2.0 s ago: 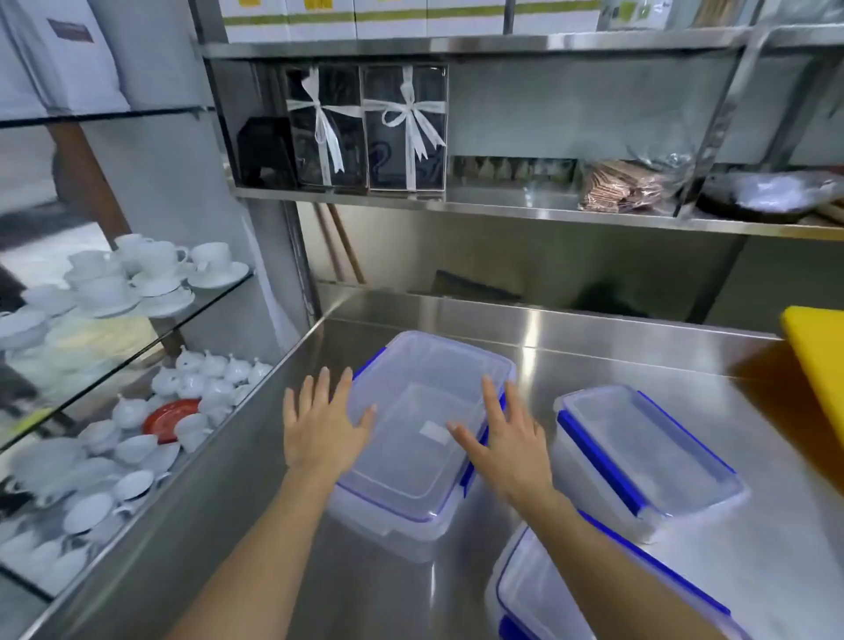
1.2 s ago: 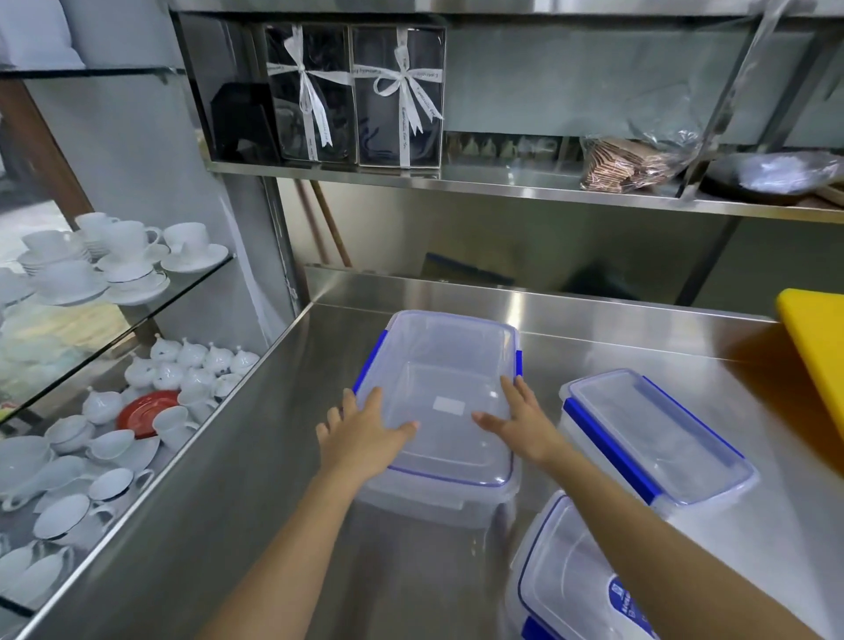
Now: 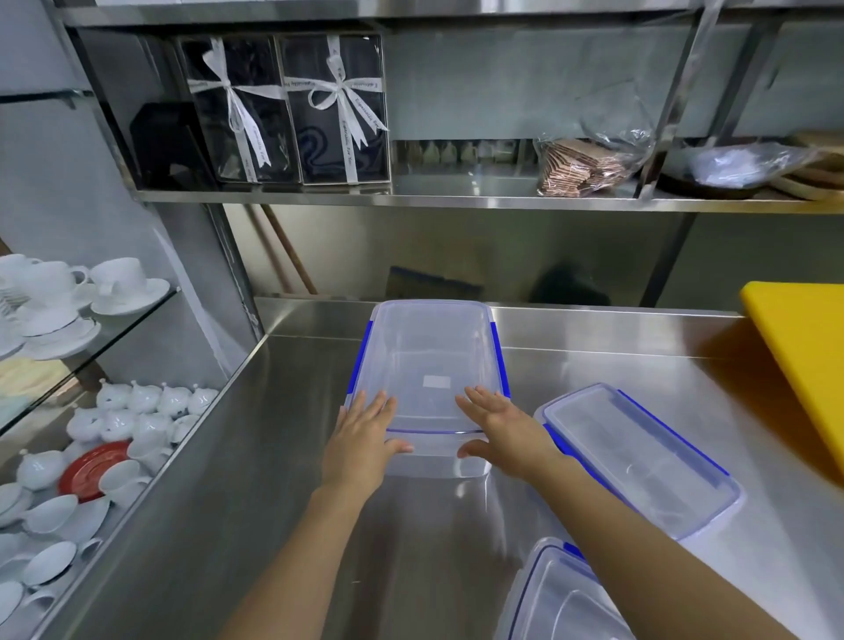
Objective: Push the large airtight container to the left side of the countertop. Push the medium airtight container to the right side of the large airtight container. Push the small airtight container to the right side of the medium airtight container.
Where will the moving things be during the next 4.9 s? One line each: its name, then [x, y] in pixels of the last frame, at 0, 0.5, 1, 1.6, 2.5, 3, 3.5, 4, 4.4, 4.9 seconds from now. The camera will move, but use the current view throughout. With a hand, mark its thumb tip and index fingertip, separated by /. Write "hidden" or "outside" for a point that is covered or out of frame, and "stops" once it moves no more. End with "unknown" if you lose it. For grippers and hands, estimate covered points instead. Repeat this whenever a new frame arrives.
medium clear airtight container with blue clips: [636, 465] [636, 465] [624, 459] [611, 450] [575, 366] stops
small clear airtight container with blue label: [593, 620] [593, 620] [593, 620] [593, 620] [593, 620] [593, 620] outside [648, 579] [705, 565] [739, 494]
left hand: [412, 437]/[391, 386] [539, 435]/[516, 403] [645, 483]/[615, 475] [628, 518]/[588, 444] [571, 435]/[563, 377] [580, 463]/[553, 432] outside/[519, 585] [581, 556]/[541, 513] outside/[655, 538] [711, 551]/[693, 509]
right hand: [457, 447]/[455, 388] [578, 410]/[582, 384] [632, 456]/[662, 431] [639, 535]/[624, 432] [601, 404]/[607, 373] [600, 438]/[600, 417] [622, 608]/[604, 580] [688, 539]/[707, 550] [723, 582]/[738, 520] [781, 582]/[786, 497]

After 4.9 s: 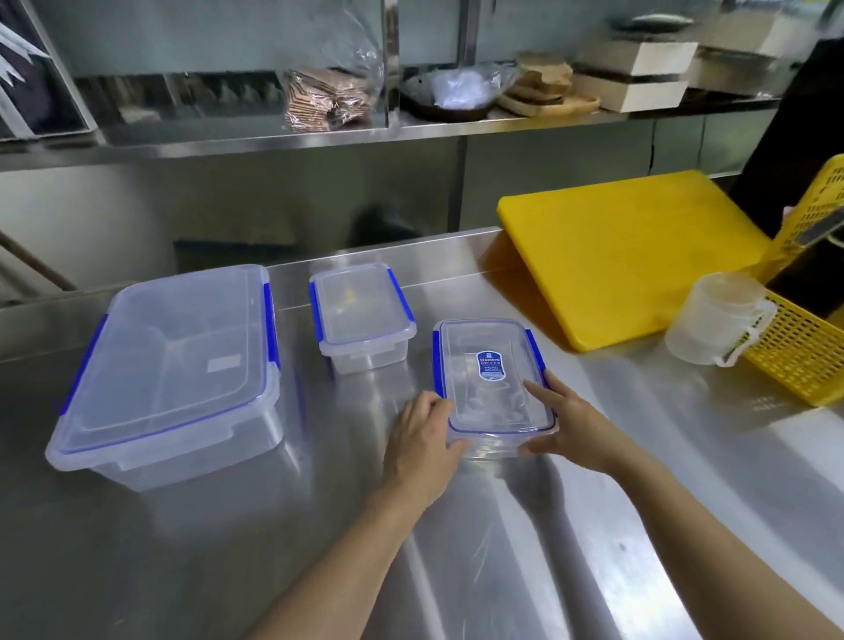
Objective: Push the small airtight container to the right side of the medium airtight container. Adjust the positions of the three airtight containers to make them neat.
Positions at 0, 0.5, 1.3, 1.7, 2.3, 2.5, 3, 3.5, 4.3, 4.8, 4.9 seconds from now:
large clear airtight container with blue clips: [174, 368] [174, 368] [174, 368] [174, 368] [189, 364] [170, 366] [102, 383] [85, 395] stops
medium clear airtight container with blue clips: [361, 314] [361, 314] [361, 314] [361, 314] [361, 314] [361, 314] [361, 314] [361, 314] [349, 308] [316, 314] [317, 314]
small clear airtight container with blue label: [492, 383] [481, 308] [476, 290] stops
left hand: [465, 439]/[452, 409] [474, 362]/[461, 323] [449, 309]/[424, 285] [232, 331]/[189, 316] [89, 421]/[64, 407] [64, 430]/[39, 412] outside [74, 362]/[34, 339] [336, 333]/[302, 323] [304, 341]/[271, 330] [304, 341]/[272, 330]
right hand: [515, 443]/[519, 374] [510, 345]/[510, 308] [483, 294]/[492, 270] [363, 307]/[372, 298] [201, 376]/[263, 345] [179, 383]/[238, 349] [92, 402]/[163, 360] [232, 332]/[252, 330] [370, 323]/[392, 312] [337, 326]/[357, 319] [355, 316]/[370, 312]

